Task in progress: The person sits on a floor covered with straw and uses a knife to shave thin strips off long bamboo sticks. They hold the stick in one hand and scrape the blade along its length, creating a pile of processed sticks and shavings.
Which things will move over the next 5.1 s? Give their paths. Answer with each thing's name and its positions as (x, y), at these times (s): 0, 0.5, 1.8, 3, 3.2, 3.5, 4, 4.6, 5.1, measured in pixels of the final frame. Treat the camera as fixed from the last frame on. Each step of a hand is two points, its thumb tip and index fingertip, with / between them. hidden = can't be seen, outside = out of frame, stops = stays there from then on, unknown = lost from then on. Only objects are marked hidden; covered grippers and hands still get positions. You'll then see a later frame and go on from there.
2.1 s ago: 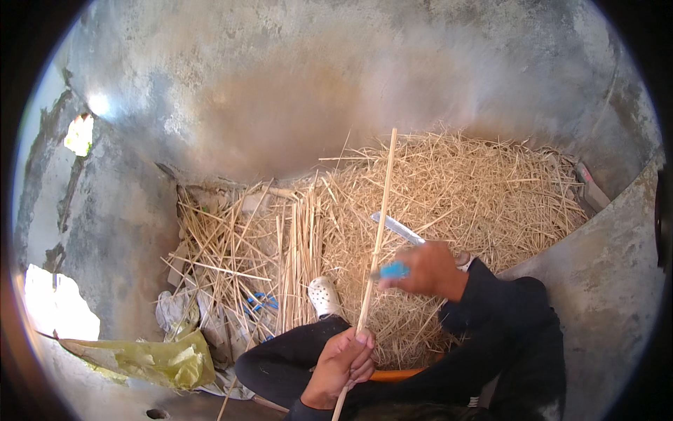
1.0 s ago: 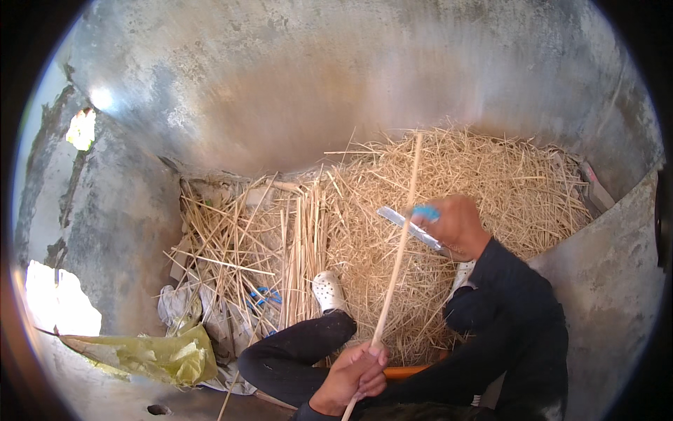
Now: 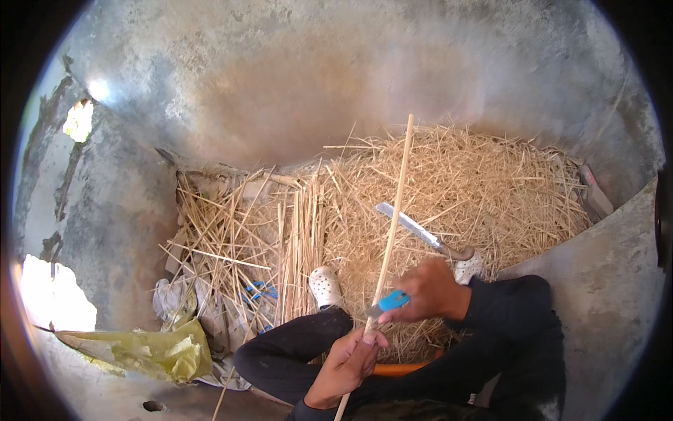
thin bamboo strip: (388, 255) (381, 263) (386, 262) (384, 256) (385, 264) (387, 265) (400, 265) (419, 269) (368, 259)
blue utility knife: (395, 301) (405, 256) (428, 198) (409, 234) (401, 260) (407, 251) (432, 199) (455, 161) (389, 290)
left hand: (373, 334)/(388, 344) (363, 326)/(367, 335) (364, 344)/(368, 356) (376, 340)/(381, 331) (377, 341)/(382, 331) (381, 346)/(385, 336) (379, 364)/(380, 348) (392, 377)/(394, 371) (355, 336)/(359, 316)
right hand: (386, 299)/(414, 280) (387, 282)/(417, 267) (412, 209)/(444, 204) (389, 255)/(422, 245) (392, 259)/(417, 249) (399, 250)/(410, 241) (412, 214)/(438, 215) (443, 159)/(465, 171) (380, 295)/(400, 274)

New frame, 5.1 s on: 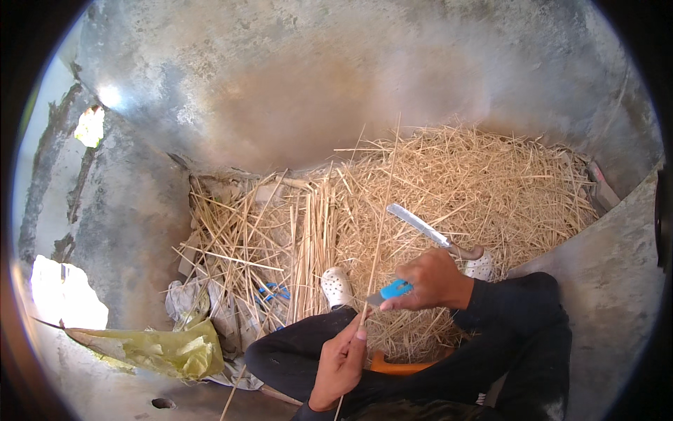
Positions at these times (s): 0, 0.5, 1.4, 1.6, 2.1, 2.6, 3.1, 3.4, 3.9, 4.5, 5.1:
thin bamboo strip: (376, 258) (383, 266) (447, 286) (352, 321) (175, 176) hidden hidden hidden hidden hidden hidden
blue utility knife: (397, 288) (410, 245) (504, 148) (492, 160) (457, 221) (452, 245) (448, 255) (442, 262) (436, 273) (434, 278) (425, 287)
narrow bamboo offcuts: hidden hidden hidden hidden hidden hidden (292, 262) (187, 242) (209, 277) stops
left hand: (363, 332)/(368, 314) (372, 334)/(374, 316) (386, 378)/(394, 359) (336, 353)/(341, 336) (158, 213)/(143, 202) (331, 301)/(326, 300) (294, 299)/(295, 299) (185, 274)/(181, 276) (320, 302)/(315, 299) (314, 302)/(314, 300) (240, 277)/(240, 275)
right hand: (388, 293)/(408, 273) (394, 263)/(423, 251) (494, 139)/(507, 165) (481, 151)/(498, 178) (442, 218)/(463, 230) (438, 246)/(460, 255) (433, 257)/(453, 262) (422, 263)/(443, 265) (420, 275)/(441, 278) (421, 281)/(445, 283) (414, 291)/(438, 294)

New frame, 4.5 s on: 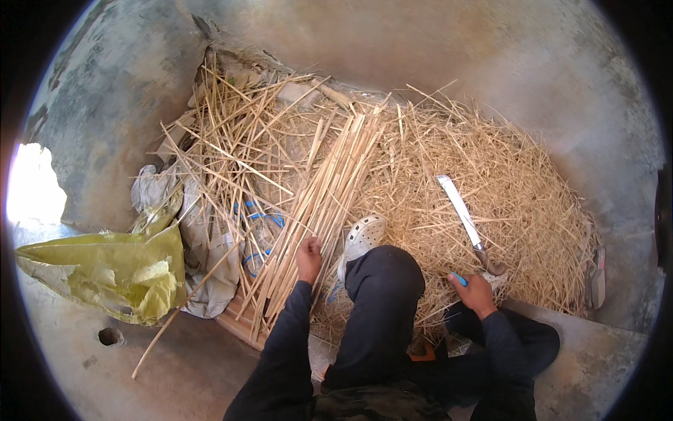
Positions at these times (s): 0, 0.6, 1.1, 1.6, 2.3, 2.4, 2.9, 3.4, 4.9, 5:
blue utility knife: (461, 280) (448, 284) (447, 287) (446, 286) (592, 203) (612, 194) (597, 185) (428, 280) (469, 297) (469, 297)
machete with wooden handle: (469, 225) (469, 225) (469, 225) (469, 225) (469, 225) (469, 225) (469, 225) (469, 225) (478, 263) (460, 265)
wide bamboo strip: hidden hidden (310, 241) (310, 224) (498, 258) (524, 251) (513, 256) (516, 132) (493, 202) (456, 177)
left hand: (315, 242)/(315, 240) (238, 186)/(238, 183) (320, 249)/(310, 241) (318, 228)/(320, 232) (444, 310)/(451, 288) (430, 327)/(438, 313) (408, 344)/(412, 344) (511, 198)/(511, 189) outside/(470, 81) (404, 20)/(417, 94)
right hand: (451, 278)/(466, 289) (438, 284)/(455, 296) (437, 287)/(454, 297) (436, 284)/(451, 293) (581, 172)/(557, 188) (606, 163)/(584, 175) (598, 159)/(575, 167) (423, 281)/(433, 283) (449, 302)/(449, 305) (434, 305)/(433, 308)

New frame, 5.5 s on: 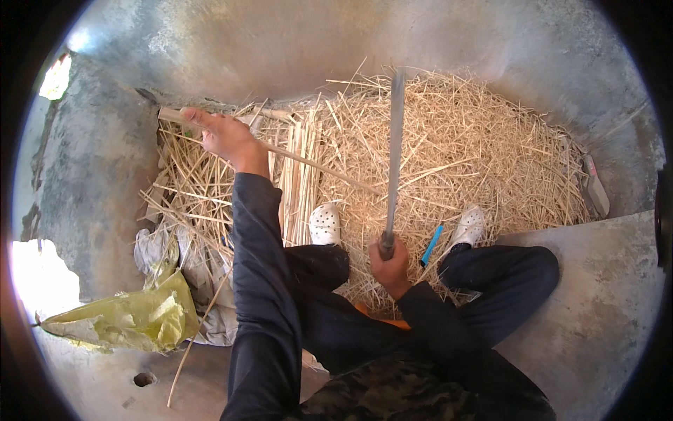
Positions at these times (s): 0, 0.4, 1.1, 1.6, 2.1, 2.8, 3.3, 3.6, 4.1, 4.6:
machete with wooden handle: (393, 179) (372, 203) (362, 218) (328, 205) (366, 234) (377, 234) (352, 215) (326, 206) (369, 223) (379, 230)
wide bamboo strip: (273, 148) (329, 145) (296, 134) (291, 137) (307, 135) (300, 140) (300, 149) (305, 147) stops
left hand: (189, 110)/(224, 127) (272, 64)/(295, 96) (219, 87)/(252, 108) (212, 91)/(245, 114) (231, 84)/(263, 112) (228, 102)/(268, 107) (230, 102)/(255, 118) (233, 97)/(256, 113) (231, 95)/(257, 106) (239, 98)/(263, 115)
right hand: (376, 244)/(380, 245) (367, 250)/(373, 254) (357, 243)/(360, 244) (352, 255)/(357, 251) (367, 263)/(370, 260) (372, 264)/(374, 265) (346, 250)/(349, 248) (333, 243)/(336, 236) (363, 251)/(366, 249) (375, 263)/(378, 260)

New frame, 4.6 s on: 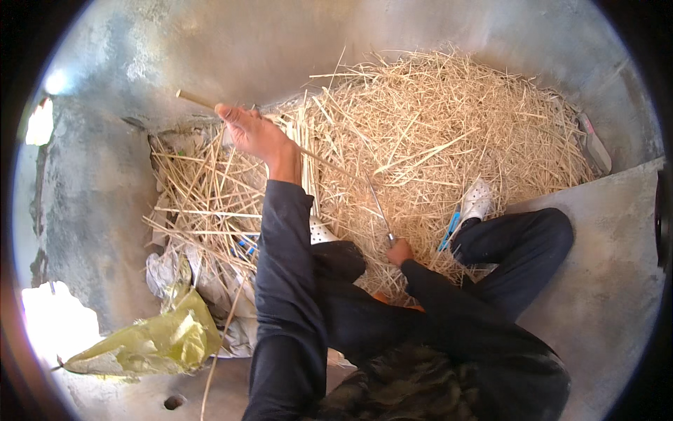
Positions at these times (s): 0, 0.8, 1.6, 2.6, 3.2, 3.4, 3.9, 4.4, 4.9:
machete with wooden handle: (384, 218) (347, 211) (356, 216) (382, 220) (390, 225) (383, 222) (383, 222) (377, 219) (381, 225)
wide bamboo strip: (299, 148) (294, 145) (280, 150) (292, 142) (294, 138) (295, 137) (286, 145) (287, 149) (288, 137)
left hand: (219, 109)/(247, 122) (209, 115)/(248, 118) (194, 133)/(231, 131) (212, 113)/(250, 120) (216, 100)/(251, 114) (218, 102)/(255, 112) (205, 124)/(245, 127) (202, 120)/(247, 129) (205, 116)/(249, 125)
right hand: (385, 251)/(388, 248) (360, 250)/(364, 245) (359, 244)/(360, 242) (383, 253)/(385, 252) (389, 256)/(390, 258) (381, 250)/(381, 252) (379, 253)/(380, 255) (374, 245)/(374, 239) (380, 255)/(384, 256)

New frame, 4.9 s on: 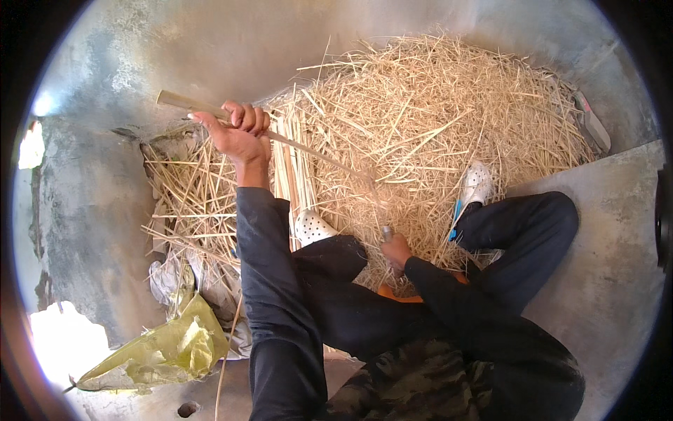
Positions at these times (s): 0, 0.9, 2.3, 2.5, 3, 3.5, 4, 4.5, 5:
machete with wooden handle: (381, 216) (375, 213) (395, 220) (393, 220) (452, 153) (500, 17) outside (461, 115) (423, 171)
wide bamboo strip: (273, 136) (276, 146) (279, 148) (201, 180) (308, 145) (409, 77) (346, 59) (299, 71) (291, 96)
left hand: (185, 124)/(232, 128) (198, 121)/(227, 125) (174, 124)/(201, 128) (46, 259)/(72, 223) (180, 295)/(186, 281) (286, 237)/(320, 218) (367, 137)/(365, 108) (295, 59)/(303, 54) outside/(253, 0)
right hand: (382, 247)/(387, 247) (374, 243)/(378, 243) (395, 247)/(399, 246) (399, 250)/(402, 252) (425, 207)/(415, 213) (417, 59)/(415, 66) (347, 84)/(361, 77) (454, 170)/(455, 171) (422, 220)/(426, 221)

